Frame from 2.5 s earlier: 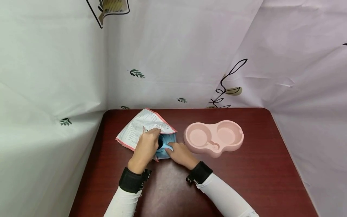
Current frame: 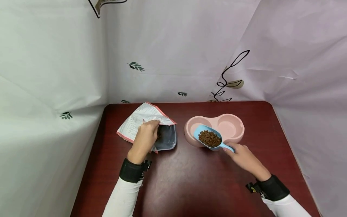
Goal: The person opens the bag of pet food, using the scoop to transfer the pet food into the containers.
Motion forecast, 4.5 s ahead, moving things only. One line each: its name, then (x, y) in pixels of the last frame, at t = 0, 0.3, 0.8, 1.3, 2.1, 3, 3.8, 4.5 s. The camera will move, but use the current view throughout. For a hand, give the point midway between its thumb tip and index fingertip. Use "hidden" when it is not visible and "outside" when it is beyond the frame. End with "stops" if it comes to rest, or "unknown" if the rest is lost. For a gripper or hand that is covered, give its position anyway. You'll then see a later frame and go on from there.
light blue plastic scoop: (211, 139) (213, 137) (212, 135) (210, 133) (210, 125) (199, 135) (179, 140) (171, 138)
right hand: (224, 148) (227, 145) (227, 143) (226, 138) (226, 133) (214, 143) (193, 148) (184, 144)

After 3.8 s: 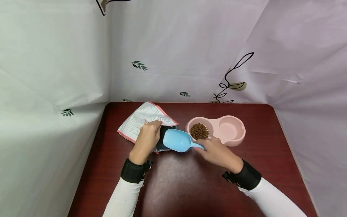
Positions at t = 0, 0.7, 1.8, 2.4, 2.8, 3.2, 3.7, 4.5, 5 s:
light blue plastic scoop: (180, 141) (173, 138) (166, 136) (165, 135) (164, 135) (165, 137) (168, 138) (167, 137) (170, 139)
right hand: (195, 149) (185, 145) (170, 142) (166, 141) (167, 142) (171, 144) (175, 144) (176, 144) (180, 146)

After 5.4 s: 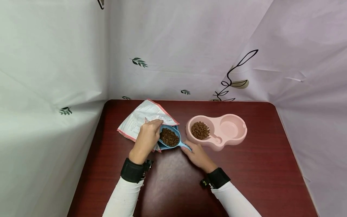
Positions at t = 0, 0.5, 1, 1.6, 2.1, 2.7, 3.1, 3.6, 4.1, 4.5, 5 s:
light blue plastic scoop: (172, 139) (178, 140) (214, 138) (239, 133) (241, 130) (241, 128) (243, 126) (247, 122) (250, 113) (264, 115) (264, 126)
right hand: (182, 149) (192, 152) (230, 152) (254, 142) (255, 137) (254, 135) (256, 134) (264, 133) (265, 128) (269, 133) (262, 139)

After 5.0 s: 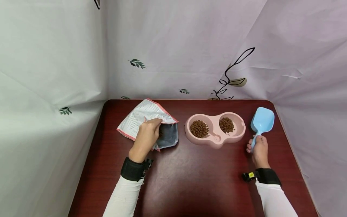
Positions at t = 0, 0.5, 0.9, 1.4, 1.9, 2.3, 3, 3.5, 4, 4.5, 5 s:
red and white pet food bag: (147, 123) (148, 123) (148, 123) (148, 123) (148, 123) (148, 123) (151, 125) (157, 130) (159, 132) (159, 135) (160, 144)
left hand: (161, 122) (162, 122) (162, 122) (162, 122) (161, 122) (162, 122) (163, 122) (168, 125) (172, 149) (157, 152) (146, 158)
right hand: (260, 136) (254, 134) (252, 134) (251, 134) (252, 136) (267, 139) (210, 136) (184, 141) (185, 144) (184, 146) (188, 144)

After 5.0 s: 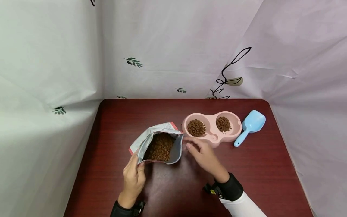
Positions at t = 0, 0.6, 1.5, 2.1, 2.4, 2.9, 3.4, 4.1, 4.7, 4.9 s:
red and white pet food bag: (157, 143) (156, 145) (174, 147) (181, 143) stops
left hand: (143, 158) (134, 149) (152, 135) (162, 126) (162, 124) (161, 122) (161, 120) (166, 121) (174, 125) (175, 125)
right hand: (185, 143) (179, 136) (207, 143) (212, 135) (211, 134) (209, 128) stops

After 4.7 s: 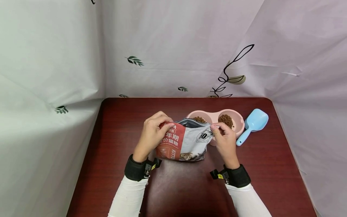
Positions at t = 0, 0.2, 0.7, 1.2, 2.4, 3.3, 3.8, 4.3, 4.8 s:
left hand: (175, 124) (176, 124) (180, 125) (181, 125) (180, 124) (183, 124) (187, 126) stops
right hand: (213, 126) (213, 126) (213, 127) (212, 126) (204, 124) (207, 127) (211, 129) stops

